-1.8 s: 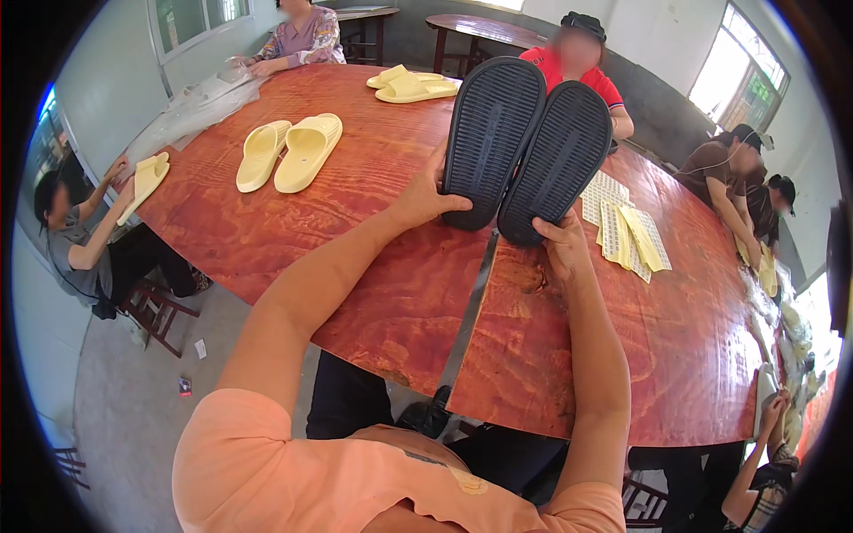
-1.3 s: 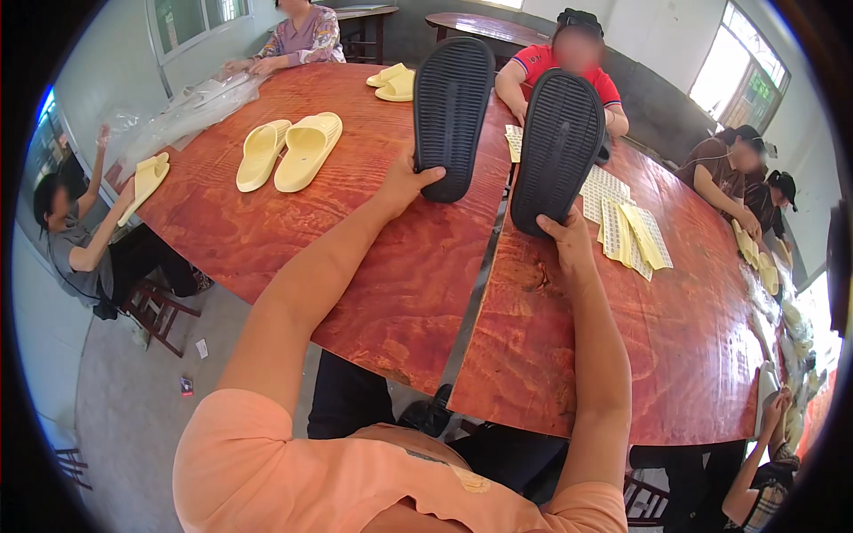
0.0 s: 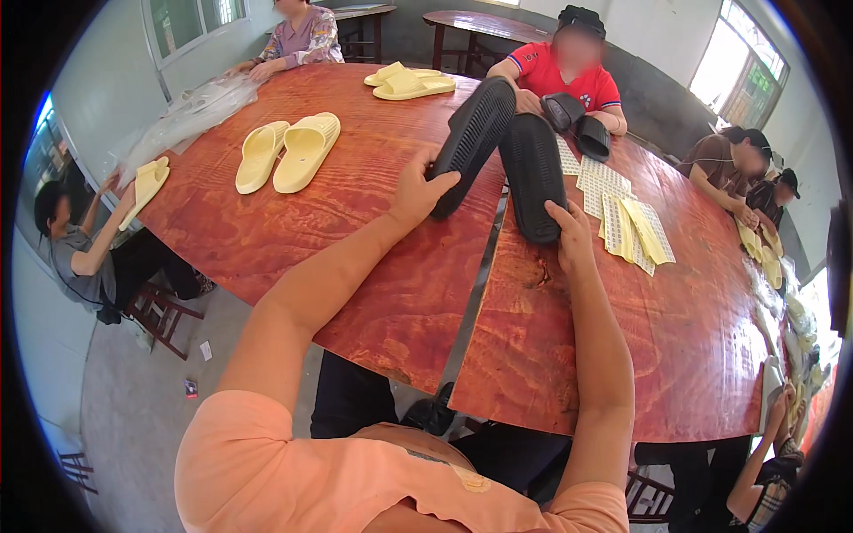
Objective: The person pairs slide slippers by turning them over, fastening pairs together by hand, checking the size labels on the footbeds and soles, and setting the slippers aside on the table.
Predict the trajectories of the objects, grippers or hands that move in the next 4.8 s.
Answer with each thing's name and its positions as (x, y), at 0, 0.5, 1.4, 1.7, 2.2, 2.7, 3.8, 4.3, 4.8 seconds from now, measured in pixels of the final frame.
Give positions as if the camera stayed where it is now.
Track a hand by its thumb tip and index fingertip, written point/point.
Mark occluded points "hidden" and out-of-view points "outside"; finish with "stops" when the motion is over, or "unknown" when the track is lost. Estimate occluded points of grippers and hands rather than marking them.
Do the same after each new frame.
black slide slipper: (473, 144) (480, 129) (504, 159) (506, 270) (501, 235) (505, 224) (505, 224) (505, 224) (515, 249)
black slide slipper: (533, 177) (558, 143) (581, 135) (501, 163) (463, 176) (438, 195) (448, 196) (453, 204) (470, 193)
left hand: (455, 175)/(448, 163) (448, 156)/(466, 153) (483, 191)/(516, 213) (509, 240)/(522, 230) (441, 161)/(453, 167) (437, 154)/(438, 161) (433, 165)/(435, 159) (453, 180)/(448, 173) (493, 248)/(481, 208)
right hand: (548, 204)/(544, 196) (568, 187)/(559, 173) (540, 175)/(547, 148) (514, 194)/(510, 166) (480, 216)/(491, 178) (433, 289)/(425, 266) (432, 292)/(420, 280) (429, 302)/(419, 292) (391, 392)/(370, 378)

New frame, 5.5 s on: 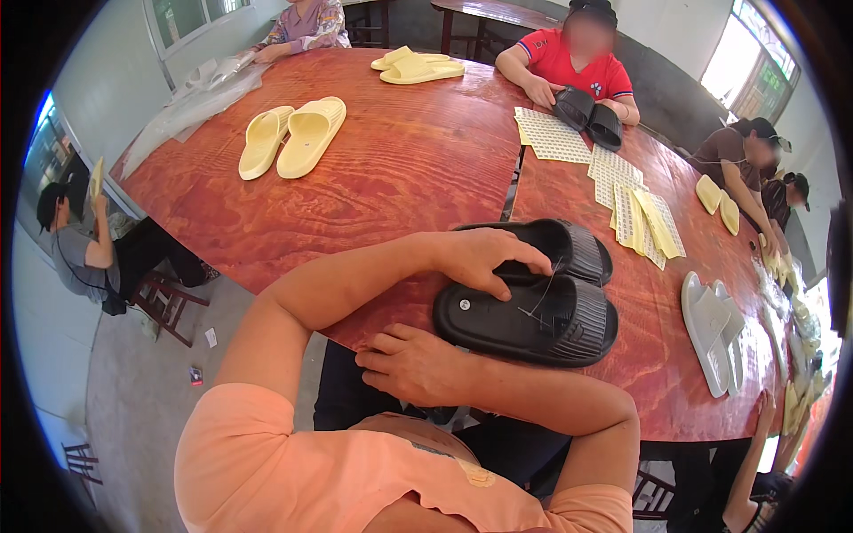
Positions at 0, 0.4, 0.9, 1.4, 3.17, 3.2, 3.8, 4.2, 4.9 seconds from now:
black slide slipper: (528, 320) (531, 322) (528, 326) (532, 327) (298, 147) stops
black slide slipper: (546, 249) (551, 249) (542, 250) (539, 248) (264, 131) stops
pair of light grey slide slippers: (713, 333) (713, 333) (713, 333) (713, 333) (713, 333) (713, 333) (707, 327) (705, 327) (541, 237)
left hand: (504, 300)/(549, 271) (530, 292)/(549, 260) (528, 297)/(546, 270) (527, 315)/(556, 294) (466, 166)/(457, 148) (466, 166)/(457, 148) (464, 162)/(450, 139) (467, 161)/(453, 138) (451, 153)/(448, 142)
right hand: (395, 388)/(376, 377) (395, 386)/(376, 376) (391, 387)/(373, 375) (392, 386)/(374, 375) (422, 349)/(404, 316) (438, 330)/(423, 294) (717, 329)/(738, 335) (700, 320)/(712, 336) (550, 243)/(554, 215)

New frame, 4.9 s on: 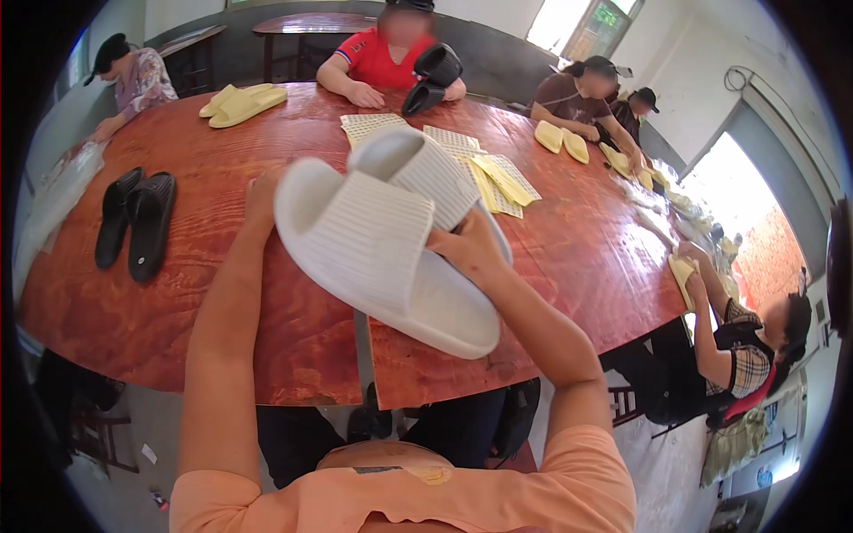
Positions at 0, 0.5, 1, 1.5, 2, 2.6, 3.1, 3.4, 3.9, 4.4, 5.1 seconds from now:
pair of light grey slide slippers: (396, 237) (339, 205) (353, 199) (331, 211) (337, 209) (336, 206) (403, 109) (381, 117) (313, 195) (359, 113) (309, 137)
left hand: (299, 182)/(294, 172) (313, 182)/(309, 172) (319, 181)/(314, 172) (299, 184)/(305, 180) (301, 182)/(300, 177) (305, 187)/(306, 178) (316, 184)/(309, 170) (305, 189)/(299, 175) (283, 187)/(291, 175) (321, 198)/(350, 191) (366, 234)/(366, 201)
right hand: (412, 237)/(409, 209) (351, 204)/(370, 203) (357, 211)/(377, 199) (344, 215)/(363, 200) (349, 214)/(364, 197) (341, 201)/(358, 191) (411, 99)/(417, 97) (390, 109)/(401, 111) (332, 175)/(346, 178) (390, 133)/(394, 122) (343, 169)/(346, 145)

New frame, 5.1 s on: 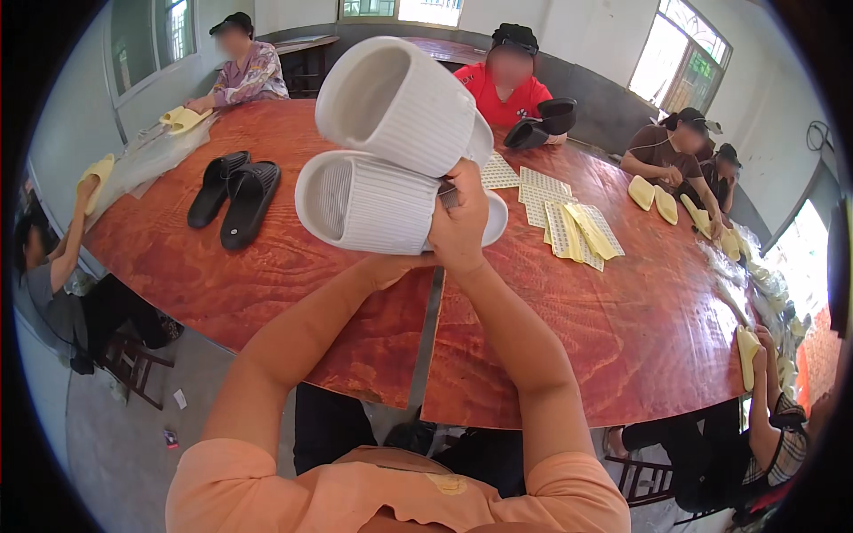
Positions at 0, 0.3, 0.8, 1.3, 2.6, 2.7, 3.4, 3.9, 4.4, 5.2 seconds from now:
pair of light grey slide slippers: (397, 157) (401, 141) (417, 149) (417, 169) (413, 224) stops
left hand: (442, 256)/(447, 226) (424, 228)/(430, 198) (383, 202)/(392, 182) (367, 183)/(371, 168) (404, 227)/(400, 200) (409, 231)/(401, 206) (420, 253)/(408, 220) unknown
right hand: (429, 192)/(433, 170) (432, 189)/(446, 159) (397, 207)/(418, 156) (393, 211)/(429, 150) (407, 237)/(426, 220) (409, 235)/(424, 217) (408, 235)/(424, 220) (409, 235)/(424, 218) (408, 235)/(423, 218) (411, 233)/(429, 207)

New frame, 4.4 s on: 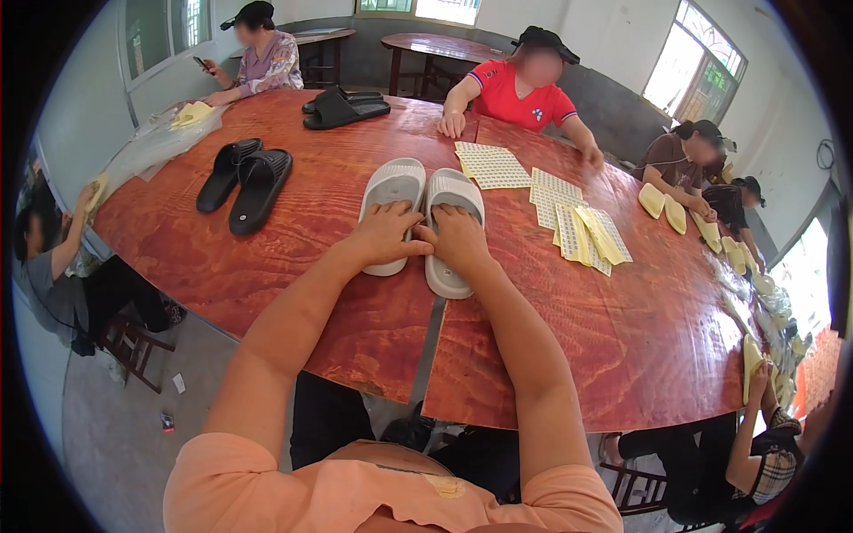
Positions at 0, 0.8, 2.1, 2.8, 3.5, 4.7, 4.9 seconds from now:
left hand: (428, 251)/(419, 217) (426, 246)/(420, 225) (416, 208)/(418, 203) (415, 208)/(417, 203) (416, 213)/(417, 208) (410, 210)/(411, 207) (410, 208)/(411, 205)
right hand: (419, 229)/(435, 214) (422, 228)/(442, 202) (425, 210)/(434, 208) (428, 216)/(434, 213) stops

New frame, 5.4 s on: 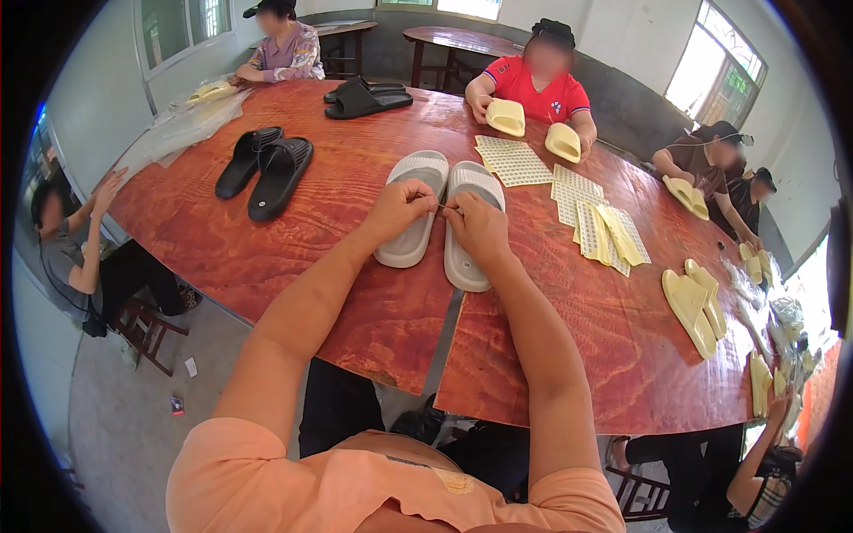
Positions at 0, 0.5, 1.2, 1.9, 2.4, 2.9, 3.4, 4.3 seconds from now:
pair of light grey slide slippers: (443, 217) (443, 217) (449, 210) (297, 189) (237, 186) stops
pair of yellow slide slippers: (694, 308) (694, 308) (694, 308) (694, 308) (694, 308) (694, 308) (697, 309) (586, 213)
left hand: (432, 201)/(432, 201) (419, 174)/(420, 176) (459, 202)/(452, 166) (303, 160)/(310, 154) (231, 171)/(231, 151) (235, 141)/(233, 119) (437, 202)/(430, 182) (432, 199)/(426, 181)
right hand: (448, 211)/(453, 206) (500, 188)/(506, 180) (517, 191)/(521, 189) (515, 197)/(514, 193) (514, 202)/(516, 200) (540, 243)/(545, 219) (691, 331)/(708, 333) (595, 269)/(603, 268)

